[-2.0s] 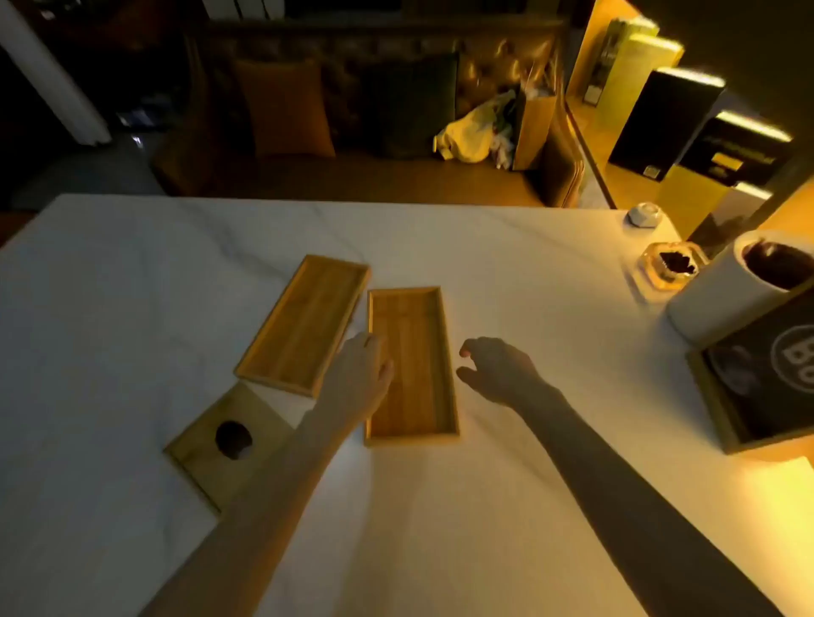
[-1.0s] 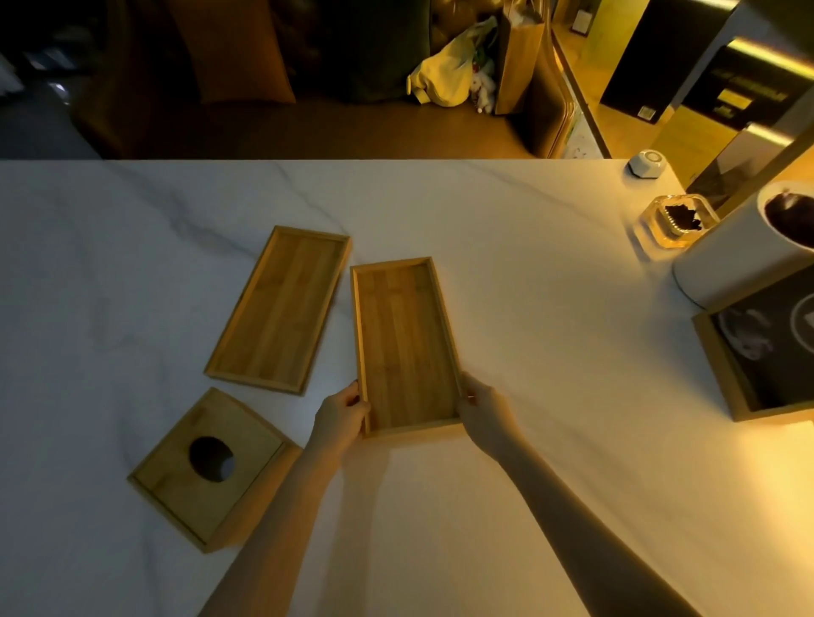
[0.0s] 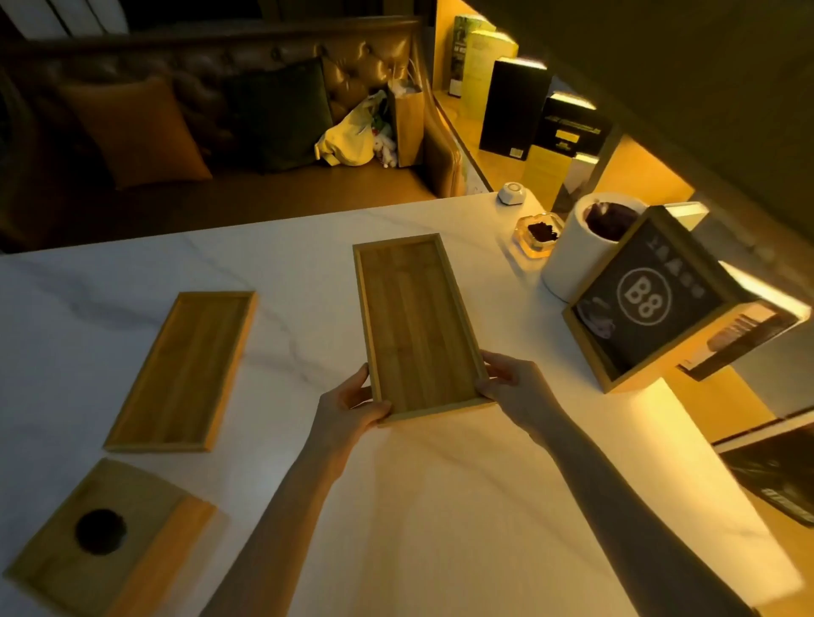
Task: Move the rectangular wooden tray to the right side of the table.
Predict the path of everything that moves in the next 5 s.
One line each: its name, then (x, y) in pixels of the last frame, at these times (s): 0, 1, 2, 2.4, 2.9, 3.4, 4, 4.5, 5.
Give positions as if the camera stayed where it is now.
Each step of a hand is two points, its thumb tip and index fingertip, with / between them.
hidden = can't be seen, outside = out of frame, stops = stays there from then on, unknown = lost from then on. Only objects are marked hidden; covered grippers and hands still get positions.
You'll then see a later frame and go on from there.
rectangular wooden tray: (418, 327) (524, 330) (525, 333) (529, 333) stops
left hand: (390, 402)/(379, 363) (507, 384)/(491, 355) (514, 384)/(499, 362) (508, 383)/(493, 358) (515, 381)/(499, 358) (520, 386)/(503, 363) (525, 388)/(506, 366) (445, 339)/(433, 363) (177, 342)/(180, 344)
right hand: (477, 379)/(470, 349) (582, 376)/(572, 358) (584, 407)/(576, 376) (562, 413)/(566, 396) (568, 408)/(573, 382) (572, 416)/(575, 394) (574, 405)/(571, 382) (495, 343)/(502, 353) (308, 313)/(317, 321)

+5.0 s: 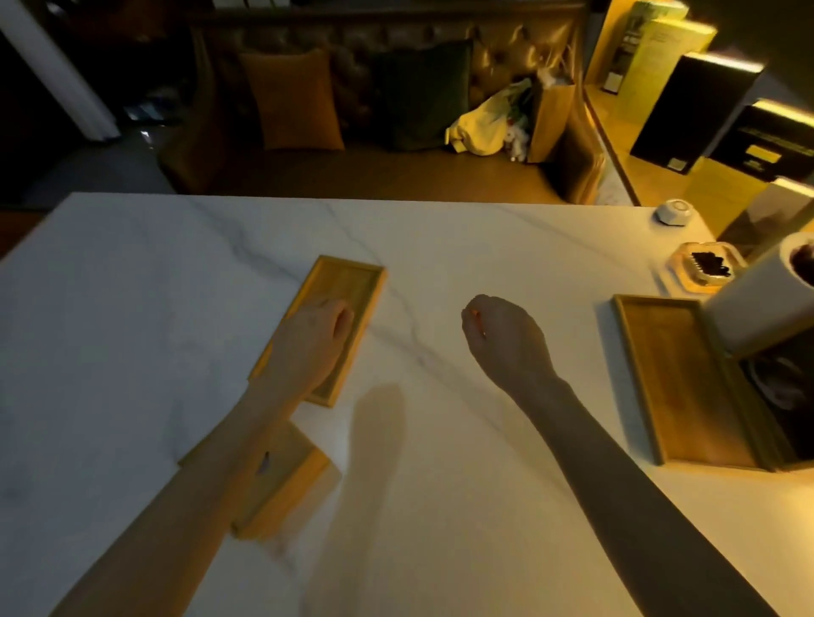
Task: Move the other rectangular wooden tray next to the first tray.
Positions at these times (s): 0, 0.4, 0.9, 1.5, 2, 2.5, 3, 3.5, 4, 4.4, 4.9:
rectangular wooden tray: (323, 326) (323, 326) (330, 333) (333, 319) (404, 291) (532, 310) (573, 352) (576, 362) (573, 365) (576, 365) (582, 365)
left hand: (346, 308)/(344, 309) (283, 334)/(278, 304) (273, 357)/(270, 333) (281, 337)/(291, 322) (352, 327)/(355, 299) (495, 352)/(490, 325) (546, 385)/(541, 368) (545, 395)/(541, 374) (541, 401)/(532, 388) (542, 405)/(526, 379) (545, 425)/(528, 392)
right hand: (470, 307)/(472, 316) (356, 341)/(378, 313) (326, 378)/(356, 349) (345, 355)/(344, 338) (437, 345)/(440, 310) (596, 375)/(592, 337) (642, 409)/(624, 383) (638, 419)/(625, 395) (635, 426)/(623, 412) (636, 432)/(628, 411) (611, 475)/(622, 453)

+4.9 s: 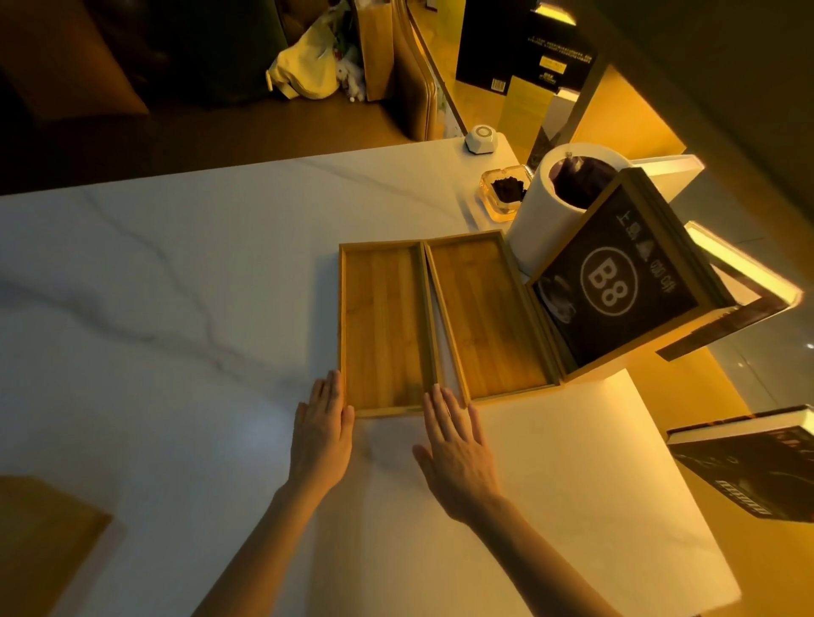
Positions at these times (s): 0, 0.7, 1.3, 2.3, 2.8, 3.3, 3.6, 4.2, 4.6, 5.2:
left hand: (349, 404)/(334, 371) (365, 407)/(347, 372) (371, 410)/(353, 374) (396, 422)/(380, 376) (465, 441)/(446, 401) (458, 433)/(440, 400) (465, 443)/(451, 396) stops
right hand: (414, 436)/(433, 406) (435, 424)/(448, 405) (434, 446)/(446, 400) (464, 428)/(486, 380) (488, 432)/(510, 385) (489, 428)/(508, 380) (491, 429)/(506, 380) (487, 423)/(511, 379) (486, 423)/(508, 377) (480, 408)/(500, 371)

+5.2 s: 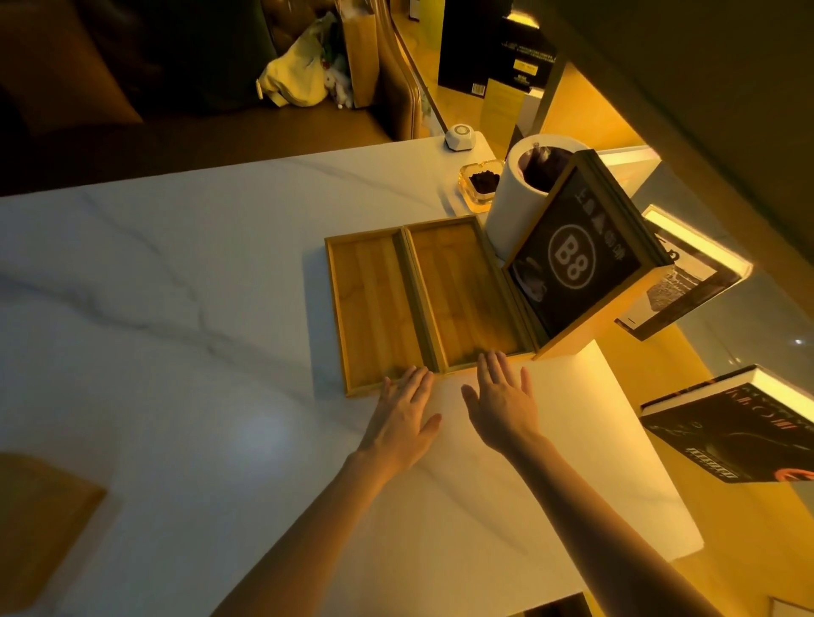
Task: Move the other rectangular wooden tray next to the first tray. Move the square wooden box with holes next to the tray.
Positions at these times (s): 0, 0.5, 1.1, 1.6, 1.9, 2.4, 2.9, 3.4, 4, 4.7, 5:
square wooden box with oval hole: (34, 522) (34, 522) (34, 522) (30, 508) (68, 470) (297, 370) (504, 390) (544, 430) stops
left hand: (443, 408)/(432, 366) (384, 362)/(382, 366) outside outside outside (193, 381)/(210, 388) (459, 387)/(445, 399) (508, 426)/(500, 434) (514, 440)/(486, 409) (513, 428)/(487, 388) (552, 490)/(514, 415)
right hand: (459, 380)/(478, 347) (397, 345)/(401, 345) (17, 459)/(50, 437) (2, 521)/(58, 501) (55, 478)/(99, 489) (327, 377)/(334, 387) (579, 408)/(565, 398) (621, 445)/(603, 439) (615, 440)/(616, 417) (607, 464)/(607, 441) (575, 498)/(615, 450)

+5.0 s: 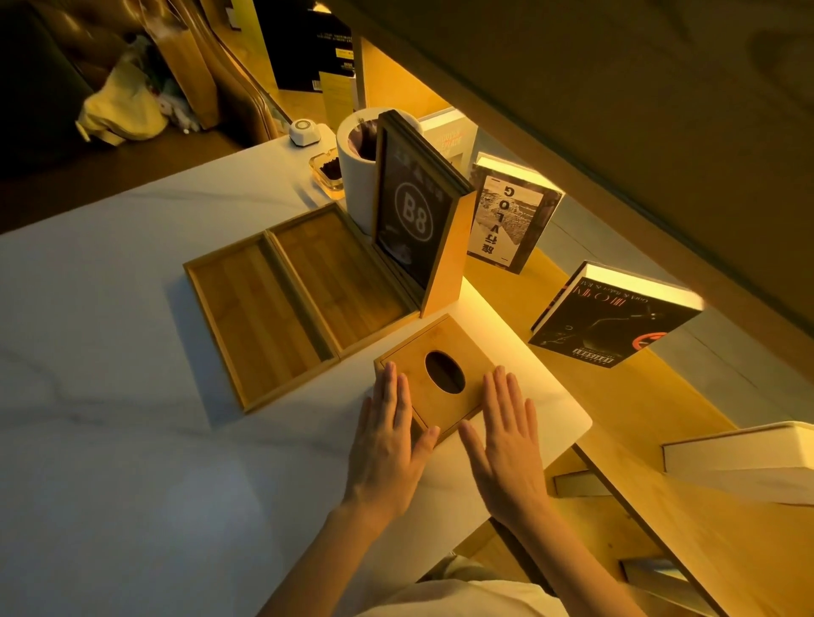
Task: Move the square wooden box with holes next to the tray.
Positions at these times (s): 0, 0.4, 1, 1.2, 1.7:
square wooden box with oval hole: (440, 378) (443, 363) (463, 329) (469, 321) (473, 316)
left hand: (440, 421)/(399, 369) (444, 408)/(407, 353) (465, 367)/(428, 316) (468, 358)/(435, 308) (473, 354)/(439, 305)
right hand: (461, 421)/(490, 368) (456, 407)/(488, 358) (474, 366)/(505, 324) (482, 356)/(511, 316) (487, 349)/(517, 311)

